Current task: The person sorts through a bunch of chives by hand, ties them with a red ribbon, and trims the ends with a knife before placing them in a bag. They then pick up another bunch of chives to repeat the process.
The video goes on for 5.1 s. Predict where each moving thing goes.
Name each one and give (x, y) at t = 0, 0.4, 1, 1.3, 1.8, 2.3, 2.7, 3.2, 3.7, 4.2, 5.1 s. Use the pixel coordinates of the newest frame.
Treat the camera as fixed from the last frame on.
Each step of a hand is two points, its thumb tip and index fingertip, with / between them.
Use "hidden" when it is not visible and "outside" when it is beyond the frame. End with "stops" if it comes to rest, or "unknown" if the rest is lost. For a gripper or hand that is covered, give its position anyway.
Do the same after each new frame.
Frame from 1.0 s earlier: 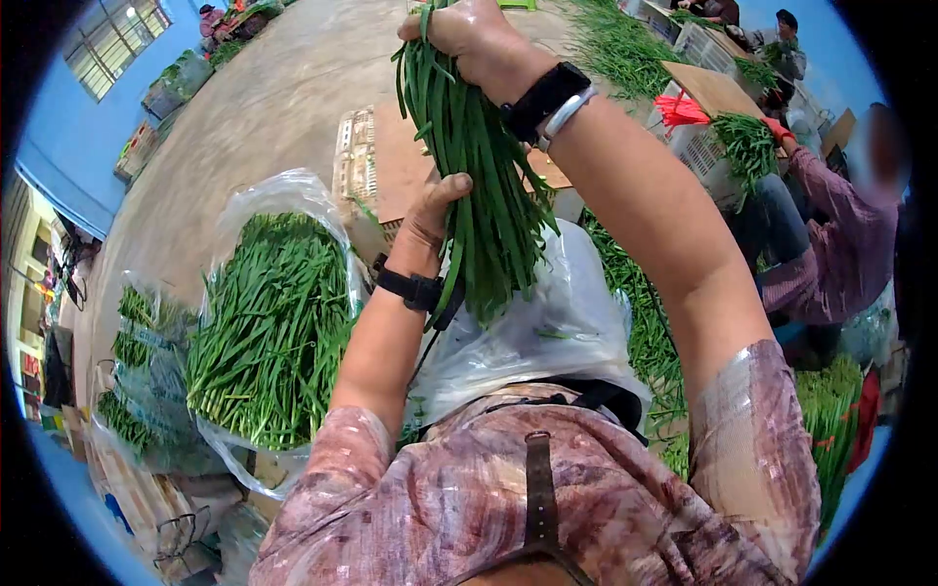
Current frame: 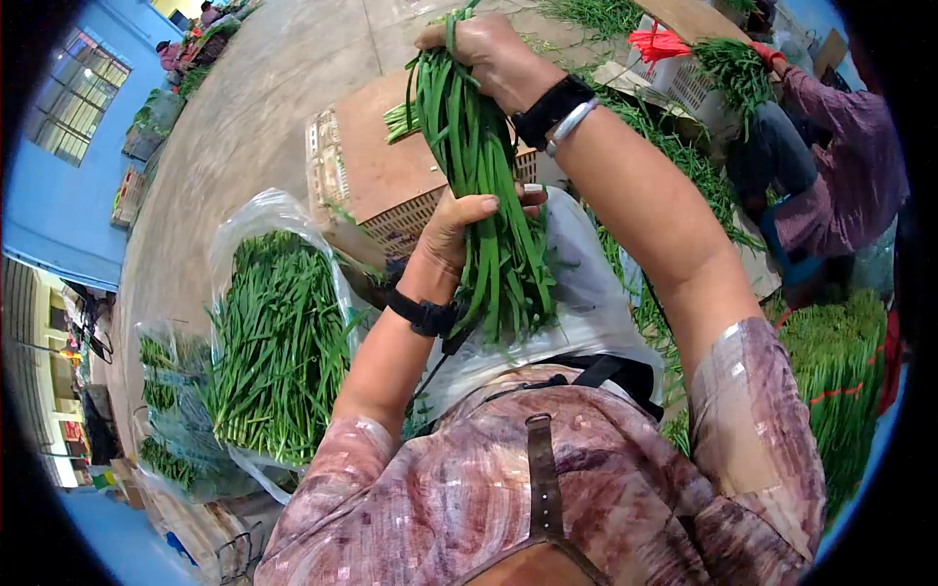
large bunch of green chives: (478, 173) (510, 174) (588, 140) (611, 165) (601, 199) (604, 203) (602, 184) (624, 165) (605, 198) (572, 248) (554, 256)
left hand: (497, 200)/(522, 173) (531, 203)/(536, 175) (602, 186)/(594, 128) (589, 212)/(599, 119) (583, 243)/(576, 146) (578, 222)/(582, 146) (572, 209)/(580, 168) (590, 185)/(622, 129) (586, 232)/(590, 210) (550, 295)/(549, 280) (538, 289)/(545, 286)
right hand: (420, 37)/(430, 47) (497, 25)/(490, 53) (628, 160)/(598, 142) (614, 161)/(609, 143) (608, 189)/(604, 170) (611, 193)/(610, 179) (655, 233)/(634, 212) (700, 290)/(693, 284) (719, 282)/(711, 278) (656, 234)/(650, 232) (661, 209)/(652, 209)

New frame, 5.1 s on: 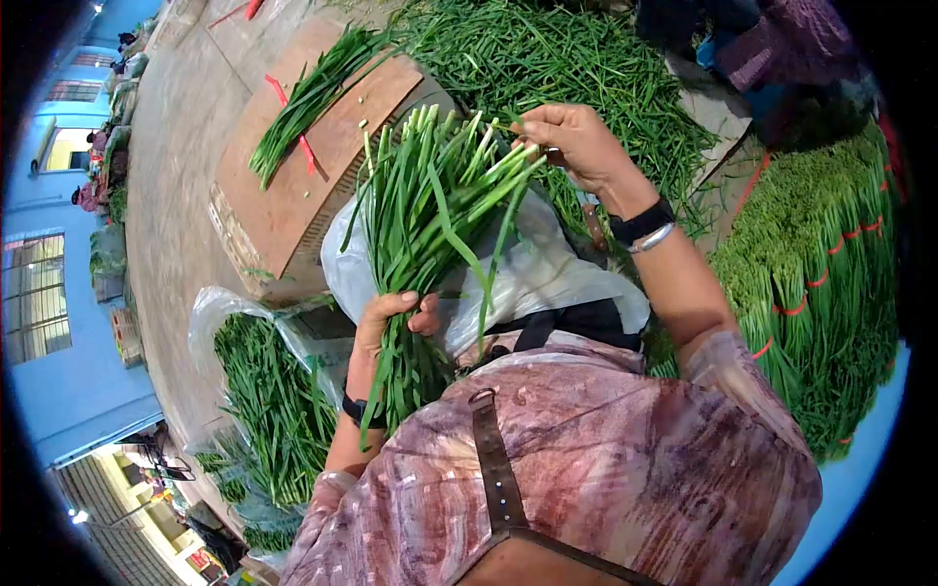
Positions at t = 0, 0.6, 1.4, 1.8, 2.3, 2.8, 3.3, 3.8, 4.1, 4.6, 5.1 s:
left hand: (410, 296)/(428, 279) (408, 289)/(436, 282) (410, 286)/(439, 270) (412, 285)/(433, 288) (409, 287)/(442, 264) (407, 284)/(443, 266) (414, 287)/(442, 271) (406, 291)/(441, 270) (406, 286)/(443, 266) (401, 288)/(441, 269) (417, 290)/(443, 285)
right hand: (522, 125)/(516, 126) (517, 116)/(523, 93) (510, 159)/(505, 141) (489, 156)/(499, 140) (482, 146)/(498, 139) (477, 159)/(493, 142) (492, 168)/(495, 157) (553, 104)/(571, 97) (521, 130)/(523, 105) (565, 115)/(562, 127) (569, 123)/(580, 111)

